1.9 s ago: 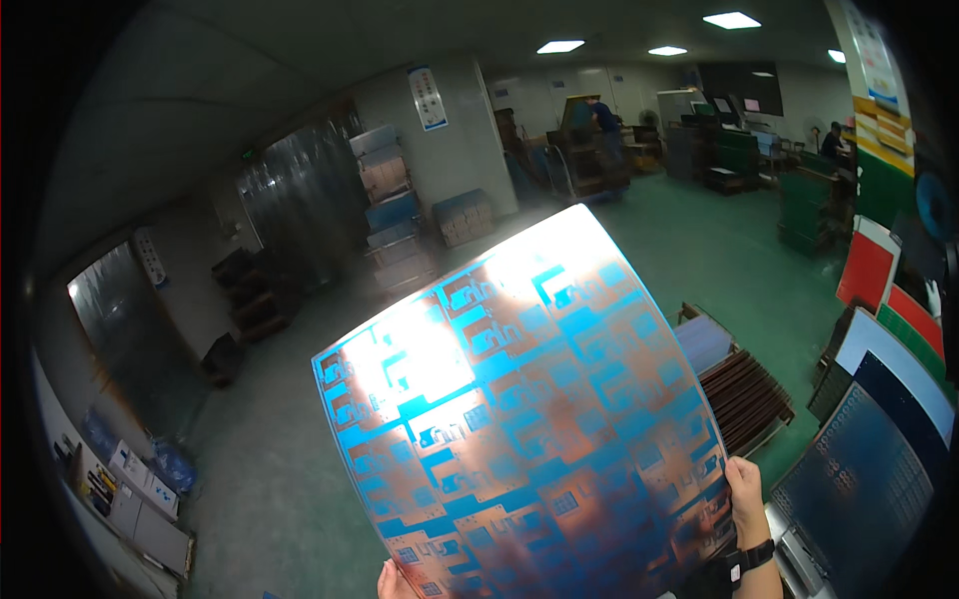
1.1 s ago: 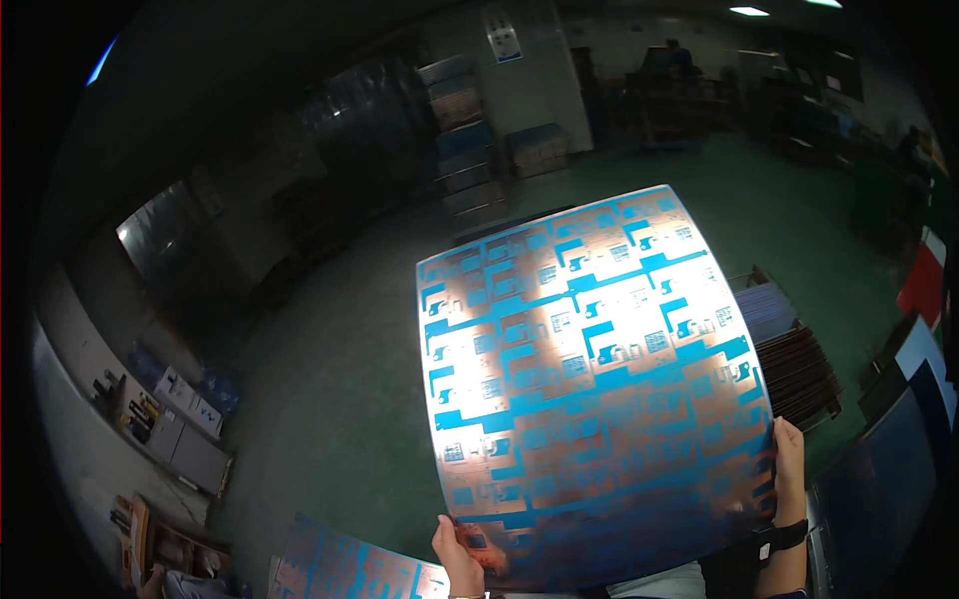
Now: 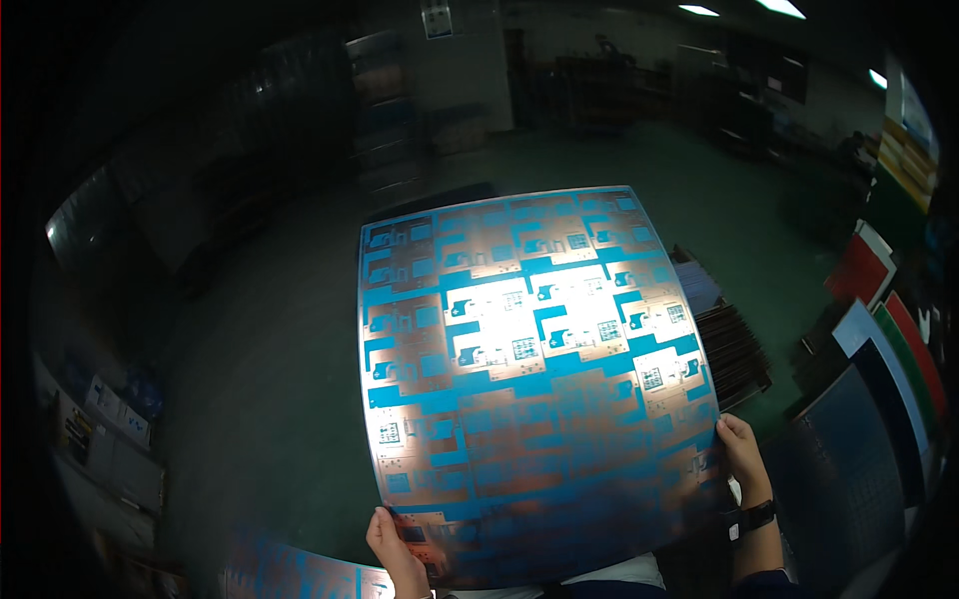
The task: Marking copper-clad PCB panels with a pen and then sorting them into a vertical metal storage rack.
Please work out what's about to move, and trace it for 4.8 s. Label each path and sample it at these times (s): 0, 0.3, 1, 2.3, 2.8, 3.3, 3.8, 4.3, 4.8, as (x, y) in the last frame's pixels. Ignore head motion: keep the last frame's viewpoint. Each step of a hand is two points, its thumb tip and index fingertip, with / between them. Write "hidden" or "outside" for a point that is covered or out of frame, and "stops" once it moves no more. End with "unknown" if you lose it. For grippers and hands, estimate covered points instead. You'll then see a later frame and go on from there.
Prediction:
blue-patterned copper PCB panel: (536, 371) (550, 376) (578, 414) (442, 362) (458, 378) (458, 388) hidden hidden hidden
blue-patterned copper PCB panel: (307, 578) (307, 578) (307, 578) (307, 578) (307, 578) (307, 578) (307, 578) (311, 435) (448, 447)
left hand: (376, 506)/(398, 514) (383, 505)/(402, 514) (374, 493)/(396, 507) (451, 449)/(442, 435) (459, 453)/(454, 457) (465, 456)/(457, 459) (438, 450)/(436, 455) outside/(177, 597) (299, 563)/(309, 553)
right hand: (718, 420)/(710, 428) (725, 426)/(710, 425) (717, 419)/(700, 418) (508, 422)/(509, 415) (502, 425)/(498, 380) (474, 432)/(468, 400) (545, 502)/(531, 478) (535, 471)/(524, 460) (637, 437)/(632, 456)

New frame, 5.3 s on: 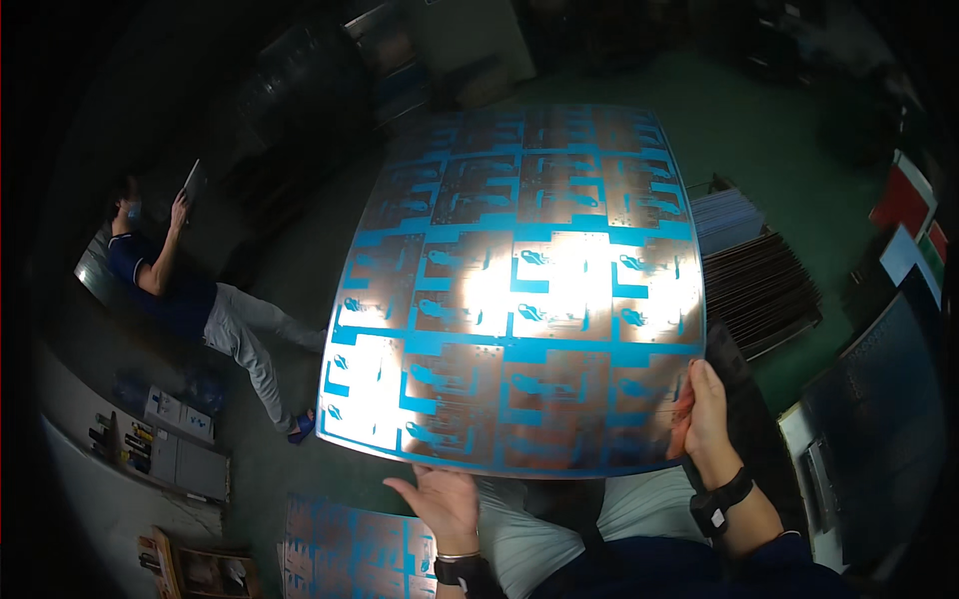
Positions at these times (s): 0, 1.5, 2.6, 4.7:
blue-patterned copper PCB panel: (512, 288) (523, 387) (448, 424) (361, 566)
left hand: (395, 470)/(413, 434) (405, 543)/(421, 538) (352, 561)/(376, 566) (289, 565)/(294, 542)
right hand: (698, 359)/(685, 371) (779, 369)/(771, 363) (696, 477)/(699, 441) (632, 520)/(609, 498)

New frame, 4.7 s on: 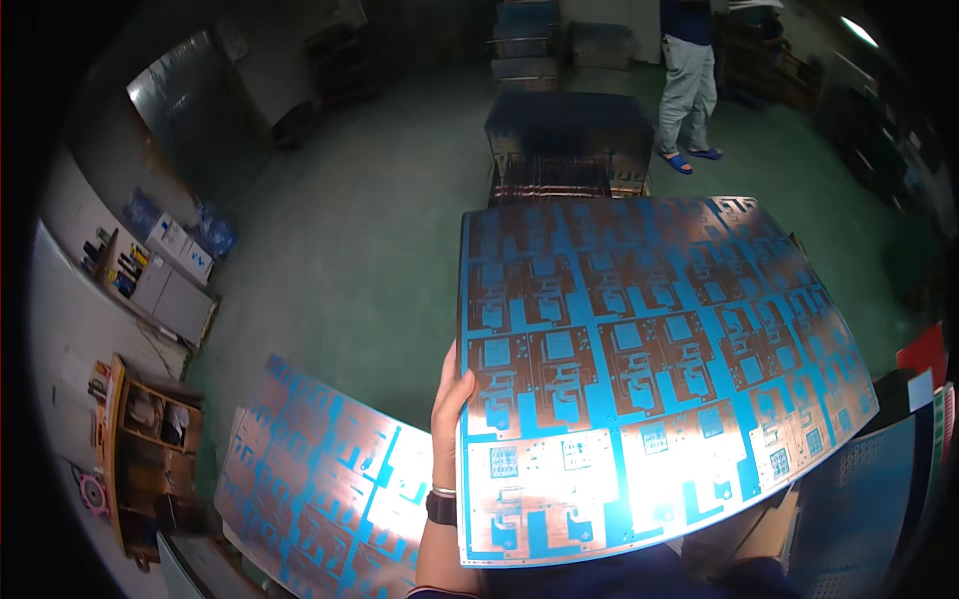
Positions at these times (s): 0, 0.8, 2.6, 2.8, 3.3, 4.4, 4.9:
blue-patterned copper PCB panel: (652, 374) (644, 341) (654, 222) (674, 219) (689, 235) (777, 185) (722, 161)
left hand: (465, 371)/(470, 339) (503, 378)/(487, 342) (430, 359)/(446, 375) (414, 371)/(432, 368) (428, 352)/(452, 349) (629, 321)/(643, 323) (620, 343)/(629, 340)
right hand: (828, 389)/(817, 369) (819, 398)/(808, 381) (803, 397)/(799, 373) (804, 403)/(801, 373) (817, 397)/(820, 358) (837, 385)/(839, 352) (829, 293)/(825, 264)

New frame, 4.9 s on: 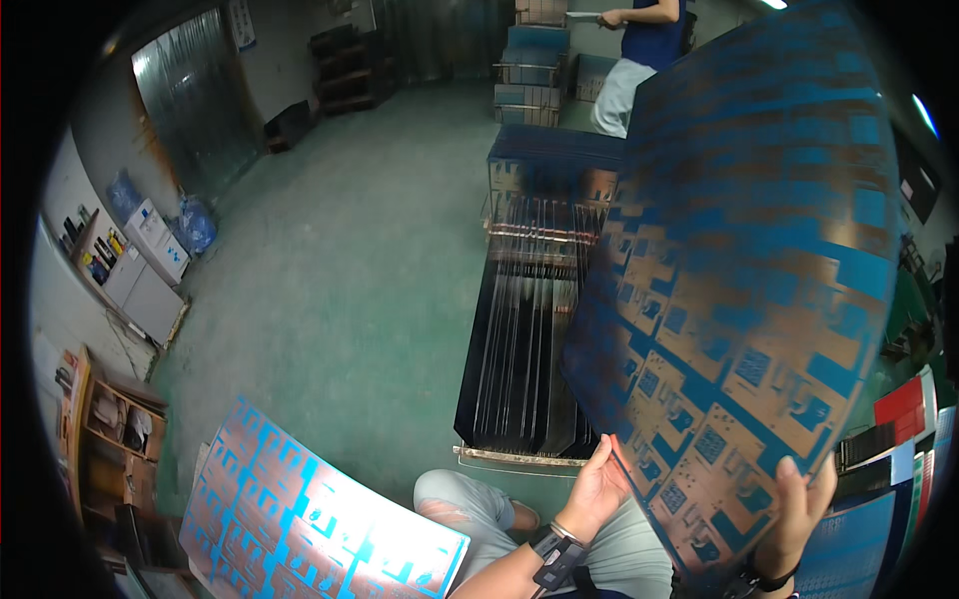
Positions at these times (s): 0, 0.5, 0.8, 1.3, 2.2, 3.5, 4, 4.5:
blue-patterned copper PCB panel: (734, 299) (611, 329) (607, 333) (589, 319) (566, 317) hidden hidden hidden
blue-patterned copper PCB panel: (315, 524) (315, 524) (315, 524) (315, 524) (315, 524) (722, 299) (640, 349) (657, 379)
left hand: (602, 439)/(610, 438) (568, 467)/(573, 472) (565, 462)/(569, 464) (564, 463)/(584, 485) (536, 402)/(538, 382) (557, 412)/(574, 388) (533, 469)/(528, 432) (507, 464)/(506, 433)
right hand: (789, 467)/(797, 430) (630, 407)/(638, 368) (625, 398)/(635, 359) (620, 364)/(629, 316) (552, 384)/(564, 349) (821, 464)/(822, 437) (758, 451)/(753, 428) (749, 479)/(753, 451)

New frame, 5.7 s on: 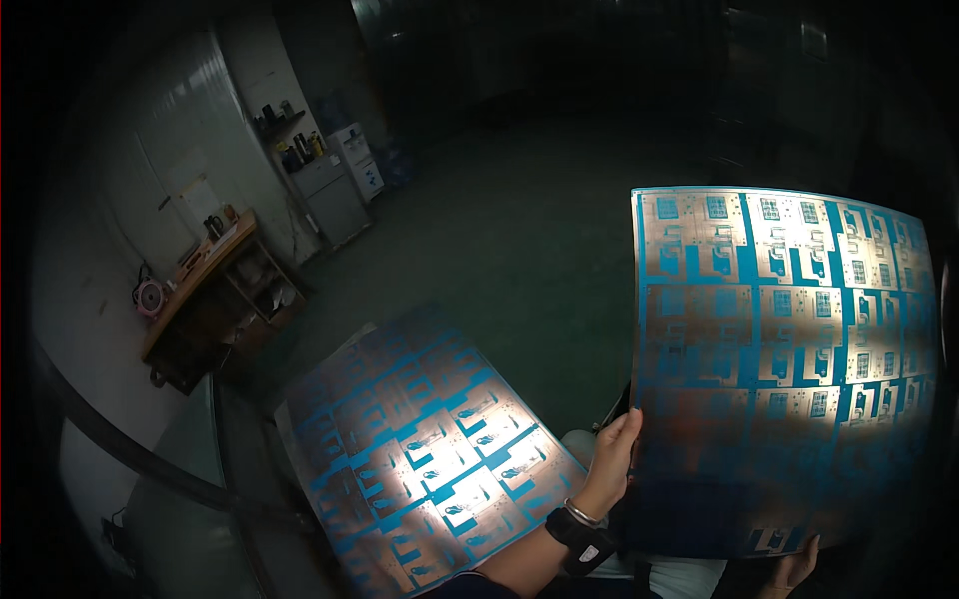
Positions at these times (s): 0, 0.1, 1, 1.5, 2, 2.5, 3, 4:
blue-patterned copper PCB panel: (787, 367) (784, 365) (562, 505) (574, 463) (600, 435) (663, 400) (541, 454) (548, 509)
left hand: (633, 414)/(650, 418) (627, 427)/(645, 431) (513, 506)/(542, 504) (536, 492)/(555, 508) (551, 485)/(565, 504) unknown
right hand: (815, 534)/(812, 516) (822, 527)/(815, 510) (753, 587)/(754, 567) (789, 551)/(774, 549) (797, 526)/(784, 525) (796, 505)/(786, 502) (799, 506)/(794, 500) (802, 531)/(811, 516)

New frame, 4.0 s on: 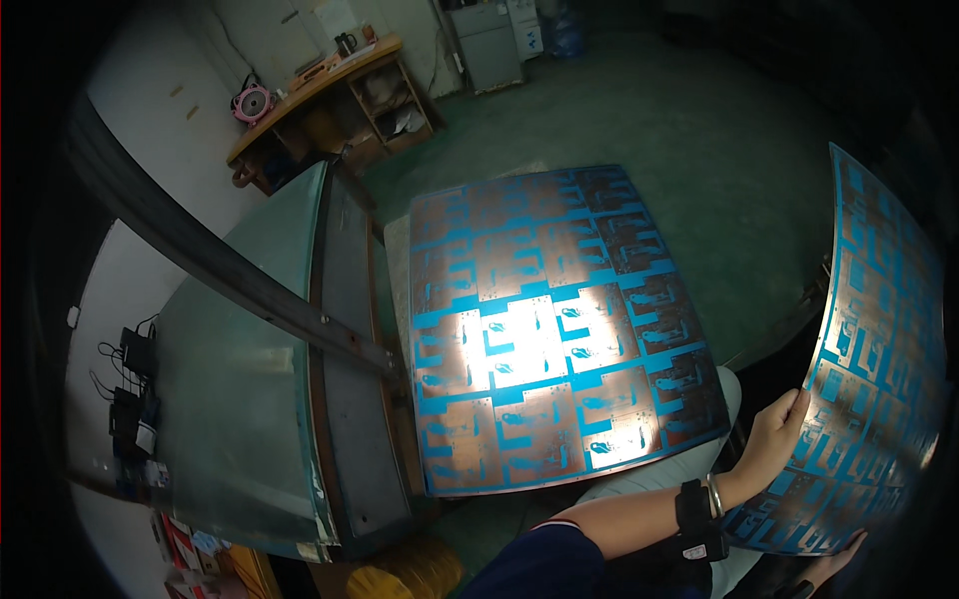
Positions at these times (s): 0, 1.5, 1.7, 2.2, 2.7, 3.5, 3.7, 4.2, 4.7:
blue-patterned copper PCB panel: (866, 367) (845, 411) (834, 421) (832, 432) (818, 424) (808, 421) (808, 420) (835, 415) (835, 415)
left hand: (805, 390)/(797, 423) (786, 408)/(784, 426) (782, 420)/(785, 421) (646, 380)/(652, 374) (475, 375)/(480, 365) (419, 372)/(403, 362) (416, 377)/(403, 367) (413, 383)/(410, 395) (389, 378)/(406, 389)
right hand: (852, 535)/(859, 526) (842, 547)/(837, 534) (835, 549)/(831, 535) (838, 542)/(837, 527) (829, 534)/(826, 522) (800, 526)/(807, 518) (801, 540)/(808, 535) (820, 441)/(822, 423) (706, 395)/(715, 368)

